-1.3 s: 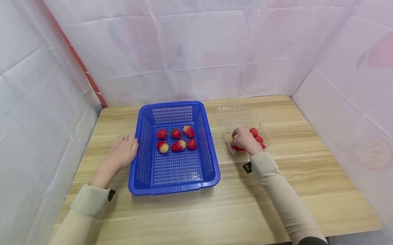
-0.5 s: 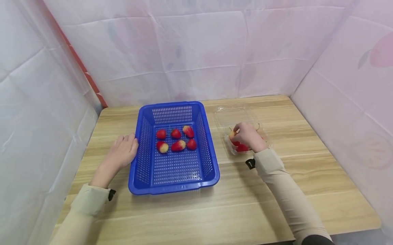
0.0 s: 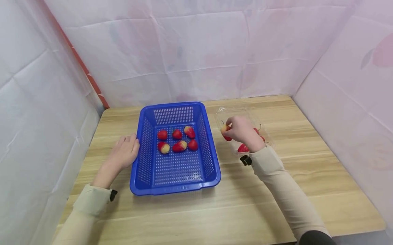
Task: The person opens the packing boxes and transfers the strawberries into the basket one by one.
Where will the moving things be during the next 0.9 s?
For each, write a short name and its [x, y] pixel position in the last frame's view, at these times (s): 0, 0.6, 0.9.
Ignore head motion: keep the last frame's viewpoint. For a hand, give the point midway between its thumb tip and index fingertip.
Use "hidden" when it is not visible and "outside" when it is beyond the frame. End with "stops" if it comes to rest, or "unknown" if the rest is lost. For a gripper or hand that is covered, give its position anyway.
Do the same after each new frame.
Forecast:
elongated red and yellow strawberry: [226, 133] [205, 130] [193, 131]
right hand: [233, 130] [211, 130] [200, 133]

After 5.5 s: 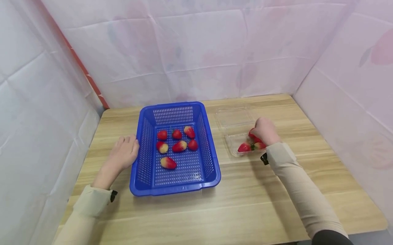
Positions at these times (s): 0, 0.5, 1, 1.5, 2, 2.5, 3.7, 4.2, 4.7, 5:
round red strawberry: [252, 134] [248, 134] [247, 133] [240, 129] [225, 130] [202, 134] [183, 160] stops
right hand: [264, 133] [259, 136] [258, 134] [249, 130] [233, 130] [207, 134] [187, 159] [187, 159] [186, 154] [192, 148]

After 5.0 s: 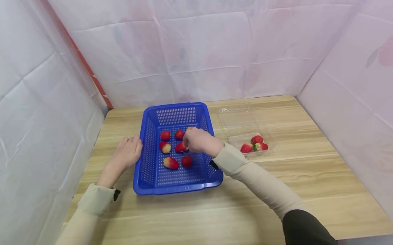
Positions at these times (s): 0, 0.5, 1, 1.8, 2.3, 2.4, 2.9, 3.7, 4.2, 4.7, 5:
small red strawberry: [257, 140] [257, 140] [257, 140] [252, 139] [251, 139] [252, 139] [247, 133] [218, 133] [200, 137] [197, 140] [193, 142]
right hand: [195, 148] [224, 137] [254, 135] [261, 140] [261, 140] [260, 139] [255, 134] [225, 133] [206, 138] [203, 141] [197, 143]

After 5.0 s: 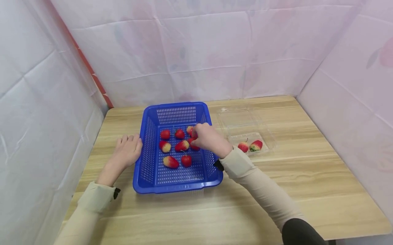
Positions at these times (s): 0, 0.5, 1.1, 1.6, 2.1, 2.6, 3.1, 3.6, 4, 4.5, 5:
small red strawberry: [193, 141] [195, 151] [198, 161] [197, 160] stops
large red and yellow strawberry: [243, 147] [243, 147] [243, 147] [243, 147] [243, 147] [243, 147] [243, 147] [241, 147] [240, 148] [241, 145] [237, 137]
right hand: [197, 143] [198, 151] [199, 153] [198, 151] [199, 146] [225, 133] [252, 142] [250, 148] [247, 145] [246, 139] [242, 132]

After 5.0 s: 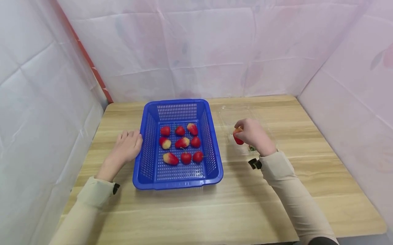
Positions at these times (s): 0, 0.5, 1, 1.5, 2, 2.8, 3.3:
large red and yellow strawberry: [238, 136] [221, 136] [201, 142] [176, 157] [172, 173] stops
right hand: [243, 131] [224, 132] [203, 141] [179, 157] [174, 174] [167, 180] [167, 168]

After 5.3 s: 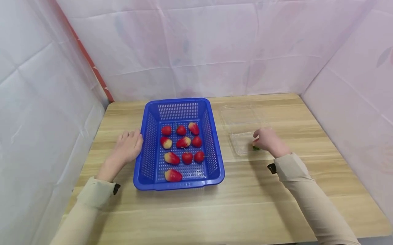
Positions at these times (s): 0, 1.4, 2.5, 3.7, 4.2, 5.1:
strawberry with green leaves: [256, 144] [250, 141] [245, 118] [188, 148] [188, 164] [187, 169]
right hand: [261, 141] [256, 142] [250, 117] [190, 150] [190, 166] [190, 173]

